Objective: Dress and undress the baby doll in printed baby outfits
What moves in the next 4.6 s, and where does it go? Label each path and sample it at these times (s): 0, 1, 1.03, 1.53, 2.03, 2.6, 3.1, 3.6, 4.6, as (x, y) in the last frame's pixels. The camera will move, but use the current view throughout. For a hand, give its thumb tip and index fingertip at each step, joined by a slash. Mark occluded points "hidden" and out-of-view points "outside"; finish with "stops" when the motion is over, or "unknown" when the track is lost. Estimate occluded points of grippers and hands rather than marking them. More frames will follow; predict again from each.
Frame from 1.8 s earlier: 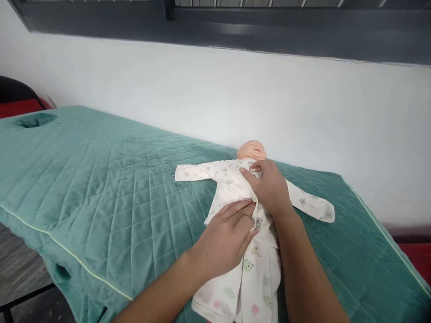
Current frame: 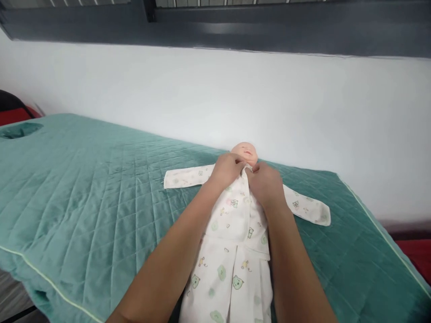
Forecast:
left hand: (243, 162)/(247, 169) (245, 164)/(246, 162) (245, 164)/(246, 162) (247, 164)/(246, 159) (245, 166)/(248, 161) (247, 165)/(246, 168) (247, 162)/(247, 167) (249, 165)/(247, 169) (244, 182)/(245, 184)
right hand: (248, 168)/(252, 173) (247, 165)/(246, 164) (247, 165)/(247, 164) (240, 170)/(246, 165) (248, 170)/(247, 167) (249, 167)/(250, 172) (248, 166)/(246, 167) unknown

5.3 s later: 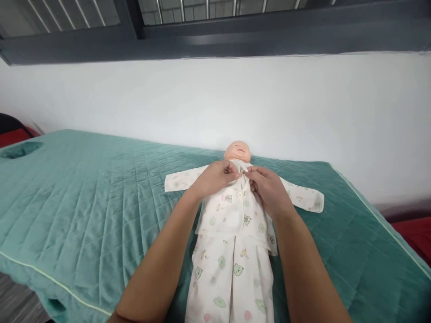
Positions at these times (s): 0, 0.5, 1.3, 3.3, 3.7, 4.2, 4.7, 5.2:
left hand: (241, 175)/(235, 179) (243, 173)/(237, 176) (238, 178)/(240, 171) (235, 165)/(239, 165) (234, 191)/(237, 194) (240, 198)/(237, 200) (241, 196)/(237, 200) (239, 195)/(240, 197)
right hand: (245, 173)/(245, 176) (244, 172)/(242, 175) (236, 179)/(241, 176) unknown

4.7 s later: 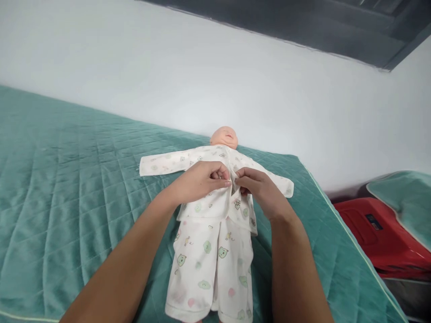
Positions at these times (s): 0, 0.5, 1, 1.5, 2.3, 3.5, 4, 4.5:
white printed baby shirt: (221, 193) (221, 192) (221, 193) (221, 194) (222, 192) (222, 181) stops
left hand: (232, 181)/(227, 185) (230, 180)/(230, 181) (230, 180)/(228, 183) (223, 184)/(226, 183) (223, 182)/(230, 178) unknown
right hand: (236, 180)/(239, 185) (235, 173)/(234, 184) (228, 185)/(232, 182) (227, 188)/(232, 181) (237, 170)/(238, 172) (254, 190)/(254, 190) (275, 230)/(269, 229) unknown

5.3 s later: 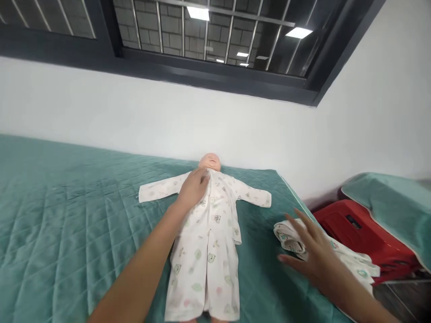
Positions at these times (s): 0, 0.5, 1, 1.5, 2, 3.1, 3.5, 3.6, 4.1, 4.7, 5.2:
white printed baby shirt: (212, 203) (209, 207) (209, 207) (208, 207) (208, 206) (208, 207) (208, 207) (208, 207) (209, 209) (230, 191) (176, 192)
left hand: (207, 176)/(212, 173) (208, 172)/(216, 169) (207, 173)/(217, 171) (212, 179)/(215, 183) (212, 185)/(214, 184) (211, 202)/(212, 202) (210, 199)/(213, 198) (211, 199)/(213, 198) (211, 202)/(215, 201) (189, 173)/(186, 174) (164, 182)/(170, 178)
right hand: (279, 247)/(282, 215) (214, 174)/(213, 171) (214, 179)/(208, 173) (217, 187)/(215, 183) (217, 187)/(212, 184) (213, 201)/(215, 200) (213, 198)/(217, 197) (213, 197)/(217, 196) (215, 190)/(219, 194) (237, 183)/(241, 181) (235, 190)/(232, 183)

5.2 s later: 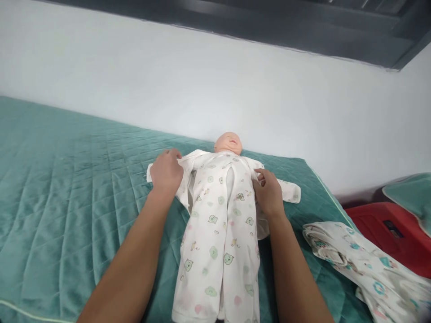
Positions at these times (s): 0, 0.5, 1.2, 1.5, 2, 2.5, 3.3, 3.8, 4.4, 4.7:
white printed baby shirt: (187, 175) (186, 197) (186, 188) (185, 192) (190, 188) (191, 191) (181, 192) (262, 204) (260, 199) (257, 194)
baby doll: (224, 195) (224, 195) (224, 195) (222, 195) (227, 193) (231, 193) (223, 192) (217, 174) (215, 189) (214, 190)
left hand: (174, 163)/(181, 158) (192, 168)/(203, 155) (185, 162)/(188, 151) (185, 157)/(186, 153) (174, 159)/(181, 153) (176, 164)/(181, 157) (180, 164)/(189, 152) (256, 178)/(254, 177) (248, 174)/(252, 168) unknown
right hand: (258, 179)/(255, 170) (255, 181)/(246, 164) (215, 163)/(209, 157) (191, 166)/(189, 168) (198, 162)/(197, 159) (202, 158)/(199, 155) (261, 172)/(257, 168) (266, 172)/(261, 174) (273, 171)/(266, 171) (274, 172)/(268, 170)

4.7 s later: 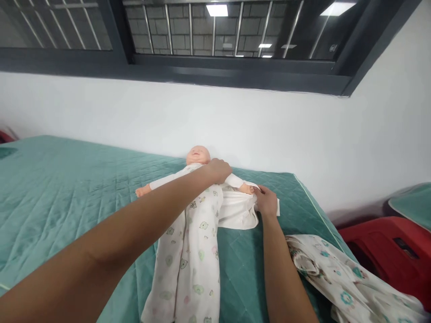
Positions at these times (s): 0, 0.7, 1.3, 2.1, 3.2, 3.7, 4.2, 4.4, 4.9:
white printed baby shirt: (238, 208) (237, 211) (152, 200) stops
white printed baby pants: (189, 251) (189, 251) (189, 251) (185, 240) (179, 249) (179, 259) (183, 264) (184, 263) (188, 239)
baby doll: (199, 205) (193, 205) (196, 188) (190, 202) (190, 202) (190, 202) (190, 202) (191, 202) (197, 192)
right hand: (255, 187)/(252, 185) (254, 184)/(249, 184) (248, 180)/(247, 174) (199, 191)/(210, 172) (193, 195)/(197, 185) (207, 207)/(222, 219) (211, 223)/(220, 224) (209, 232)/(214, 216) (212, 208)/(217, 208)

